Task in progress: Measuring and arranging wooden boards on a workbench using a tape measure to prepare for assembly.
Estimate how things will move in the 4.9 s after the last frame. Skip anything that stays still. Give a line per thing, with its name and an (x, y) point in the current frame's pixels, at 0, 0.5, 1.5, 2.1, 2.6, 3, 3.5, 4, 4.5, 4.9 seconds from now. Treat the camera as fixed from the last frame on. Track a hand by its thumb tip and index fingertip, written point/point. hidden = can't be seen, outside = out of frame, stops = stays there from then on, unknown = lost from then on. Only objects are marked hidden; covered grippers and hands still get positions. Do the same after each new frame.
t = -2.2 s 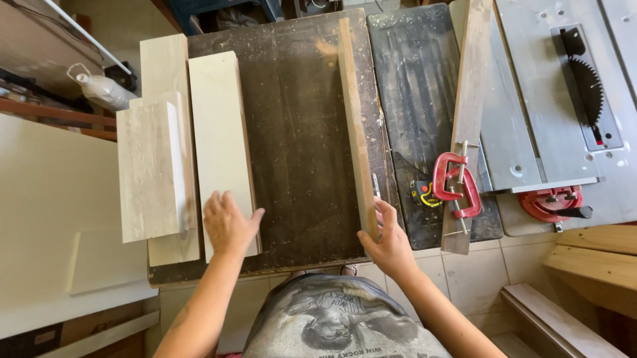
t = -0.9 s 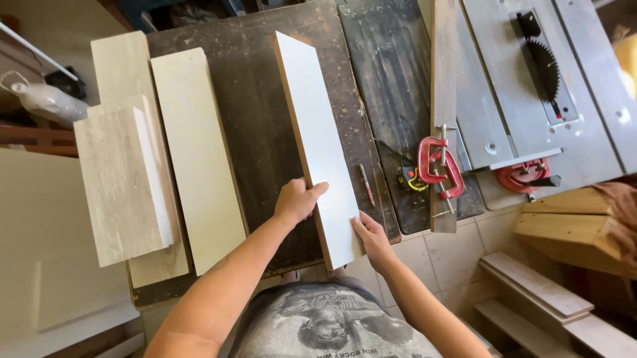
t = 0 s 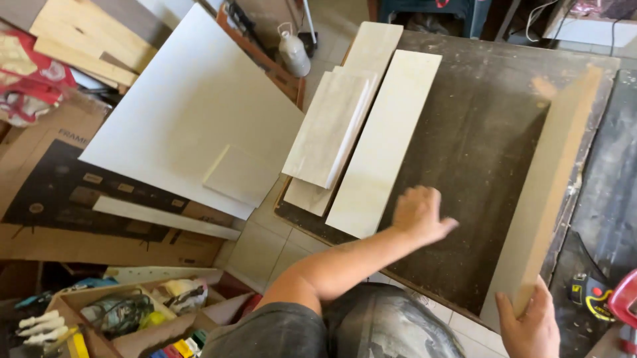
long white laminated board: (545, 194) (534, 197) (537, 192) (549, 183) (554, 182) (553, 182) (535, 187) stops
long white laminated board: (386, 139) (386, 139) (431, 155) (467, 169) (464, 161) (464, 162) stops
long white laminated board: hidden hidden (386, 141) (386, 141) (386, 141) (386, 141) (386, 141) (387, 152) (396, 161) (383, 174)
left hand: (458, 220)/(433, 200) (405, 200)/(378, 163) (425, 200)/(409, 186) (463, 225)/(440, 202) (457, 221)/(450, 192) (456, 218)/(449, 184) (412, 194)/(387, 166) (401, 199)/(378, 165) (392, 194)/(382, 175) (378, 192)/(362, 188)
right hand: (501, 297)/(536, 273) (513, 283)/(554, 260) (509, 282)/(546, 263) (513, 276)/(560, 252) (517, 281)/(549, 250) (516, 283)/(543, 249) (470, 264)/(490, 243) (453, 278)/(468, 258) (365, 250)/(390, 216) (371, 241)/(376, 226)

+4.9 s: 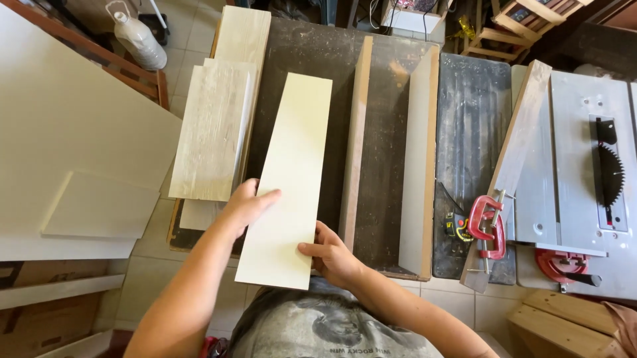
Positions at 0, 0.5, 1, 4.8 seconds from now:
long white laminated board: (291, 174) (281, 139) (280, 138) hidden
wide cream rectangular panel: (99, 206) (99, 206) (99, 206) (38, 188)
left hand: (290, 194)/(271, 191) (279, 175)/(268, 174) (280, 178)/(263, 173) (43, 207)/(41, 221)
right hand: (296, 245)/(296, 227) (351, 266)/(342, 256) (363, 261)/(358, 257) unknown

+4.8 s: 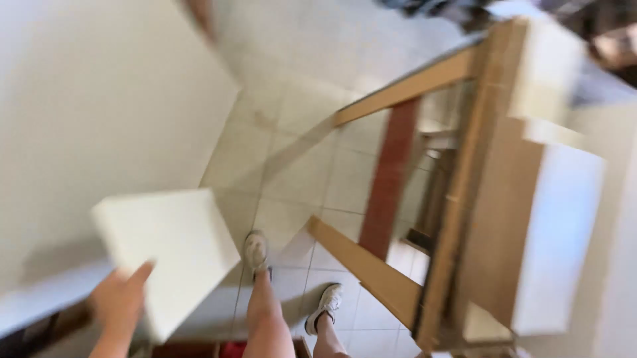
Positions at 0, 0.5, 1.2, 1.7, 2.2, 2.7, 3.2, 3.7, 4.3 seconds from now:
long white laminated board: hidden (539, 337) (539, 337) (539, 337) (539, 337) (539, 337) (539, 337) (539, 337) (582, 238)
wide cream rectangular panel: (169, 254) (333, 292) outside outside outside outside outside outside outside

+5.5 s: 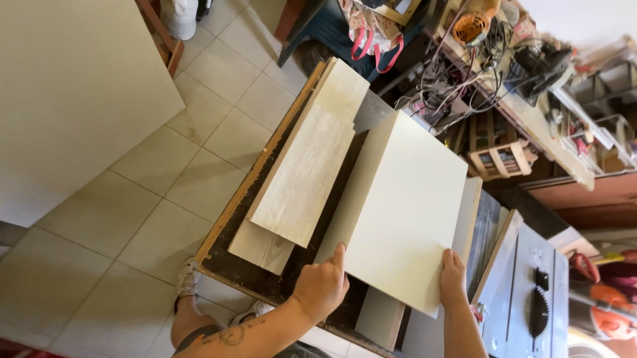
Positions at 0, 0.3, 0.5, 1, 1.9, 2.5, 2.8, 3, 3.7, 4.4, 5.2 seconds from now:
long white laminated board: (465, 234) (465, 234) (465, 234) (465, 234) (465, 234) (464, 268) (457, 261) (457, 262) (466, 271) stops
long white laminated board: (350, 204) (353, 201) (356, 198) (324, 269) (322, 289) stops
left hand: (343, 273)/(343, 244) (340, 272)/(340, 247) (341, 274)/(337, 246) (345, 280)/(338, 255) (349, 299)/(348, 281) (396, 357)/(389, 341) outside/(393, 345) (399, 355)/(389, 340) (382, 343)/(372, 330) (382, 288)/(369, 270) (375, 274)/(369, 264)
right hand: (448, 250)/(441, 261) (449, 250)/(444, 265) (447, 247)/(440, 256) (441, 269)/(433, 266) outside (438, 327)/(460, 307) (434, 323)/(450, 304) (434, 323)/(451, 305) (448, 332)/(464, 312) (387, 353)/(412, 316) (388, 331)/(408, 310)

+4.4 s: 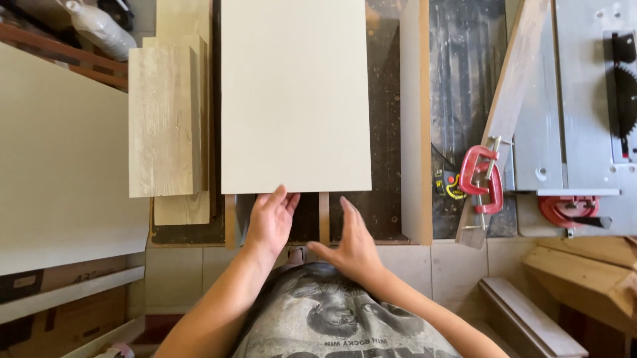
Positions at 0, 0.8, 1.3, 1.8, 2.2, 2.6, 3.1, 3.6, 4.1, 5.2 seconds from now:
long white laminated board: (324, 216) (340, 207) (348, 210) (347, 210) (347, 207) (345, 208) (349, 209) (351, 210) (350, 210) (348, 219)
right hand: (311, 247)/(344, 199) (333, 223)/(349, 193) (346, 227)/(362, 199) (340, 227)/(357, 196) (342, 221)/(356, 191) (341, 223)/(358, 191) (345, 223)/(364, 192) (344, 226)/(365, 194) (341, 231)/(362, 199) (409, 211)/(431, 178)

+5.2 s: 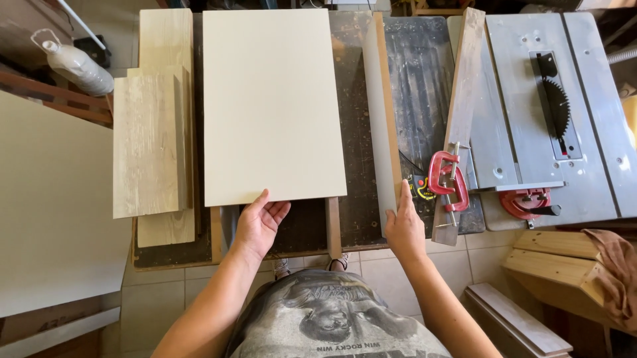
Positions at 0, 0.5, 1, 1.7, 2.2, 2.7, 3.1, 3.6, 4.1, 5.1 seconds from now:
long white laminated board: (332, 225) (332, 225) (332, 225) (332, 225) (332, 225) (331, 216) (333, 214) (332, 213) (331, 212) (330, 224)
left hand: (267, 190)/(271, 190) (269, 200)/(274, 197) (266, 215)/(278, 210) (271, 215)/(282, 211) (262, 205)/(264, 196) (269, 193)/(270, 186) stops
right hand: (388, 213)/(405, 180) (357, 185)/(352, 177) (342, 182)/(343, 180) (345, 180)/(342, 179) (337, 183)/(338, 173) (322, 221)/(333, 195) (331, 221)/(334, 202) (330, 221)/(338, 194) (326, 218)/(339, 189) (338, 159)/(336, 160)

